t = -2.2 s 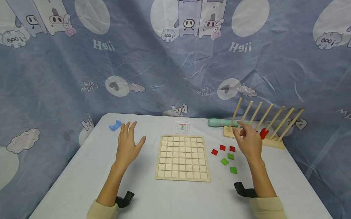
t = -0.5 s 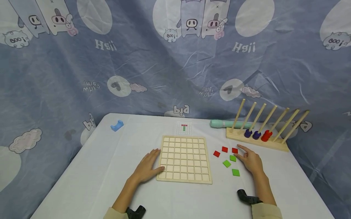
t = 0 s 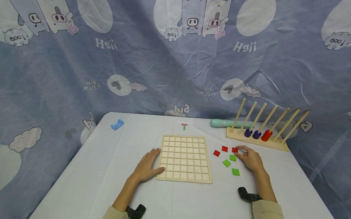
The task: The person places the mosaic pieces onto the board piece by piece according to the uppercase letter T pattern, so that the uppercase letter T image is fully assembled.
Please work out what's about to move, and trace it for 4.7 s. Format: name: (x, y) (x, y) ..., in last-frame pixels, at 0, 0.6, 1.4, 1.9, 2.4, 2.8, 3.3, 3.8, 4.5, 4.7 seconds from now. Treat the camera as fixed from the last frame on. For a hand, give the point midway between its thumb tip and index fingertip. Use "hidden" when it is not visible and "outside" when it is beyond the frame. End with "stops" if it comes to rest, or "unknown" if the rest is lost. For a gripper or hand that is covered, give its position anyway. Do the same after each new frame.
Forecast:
red square mosaic tile: (235, 150) (235, 150) (221, 148) (204, 146) (192, 144) stops
right hand: (240, 151) (240, 151) (225, 149) (208, 146) (196, 144) (194, 144) (194, 144) (196, 145) (221, 147) (228, 147)

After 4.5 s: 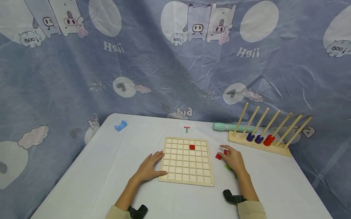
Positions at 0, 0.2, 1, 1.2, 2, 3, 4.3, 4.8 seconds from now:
red square mosaic tile: (226, 152) (226, 152) (227, 152) (227, 152) (226, 151) (197, 152) (187, 146) (186, 146)
right hand: (223, 150) (230, 151) (231, 152) (231, 153) (230, 152) (201, 153) (190, 147) (190, 146)

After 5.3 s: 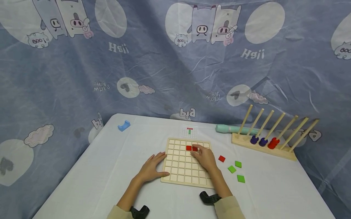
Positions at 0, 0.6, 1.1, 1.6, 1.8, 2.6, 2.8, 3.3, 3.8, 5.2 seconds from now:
red square mosaic tile: (222, 159) (222, 159) (222, 159) (222, 159) (222, 159) (209, 157) (202, 155) (189, 152) (184, 147) (183, 147)
right hand: (195, 149) (217, 154) (225, 158) (226, 160) (226, 159) (213, 157) (206, 156) (192, 152) (188, 147) (186, 147)

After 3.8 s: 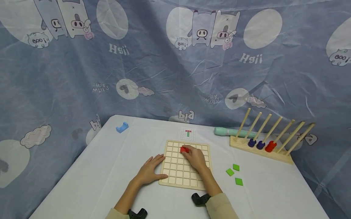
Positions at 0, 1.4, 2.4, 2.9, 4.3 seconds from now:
right hand: (186, 149) (185, 150) (217, 159) (238, 166) (236, 165)

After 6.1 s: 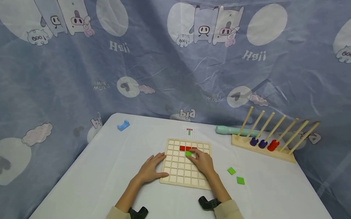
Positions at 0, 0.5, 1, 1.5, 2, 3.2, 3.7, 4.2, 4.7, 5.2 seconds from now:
green square mosaic tile: (231, 171) (231, 171) (231, 171) (231, 171) (231, 171) (231, 171) (231, 171) (229, 169) (208, 163) (193, 159)
right hand: (192, 155) (192, 154) (194, 155) (212, 160) (232, 168) (237, 173) (236, 173) (234, 170) (214, 164) (198, 160)

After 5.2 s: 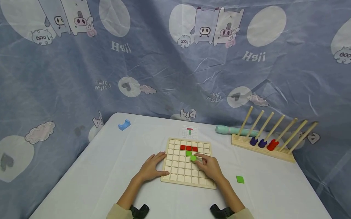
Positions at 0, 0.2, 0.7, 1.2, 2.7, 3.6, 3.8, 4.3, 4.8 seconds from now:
green square mosaic tile: (240, 179) (240, 179) (240, 179) (240, 179) (240, 179) (239, 178) (234, 175) (204, 166) (189, 163)
right hand: (198, 159) (195, 158) (193, 159) (193, 159) (244, 177) (242, 179) (237, 176) (207, 166) (192, 164)

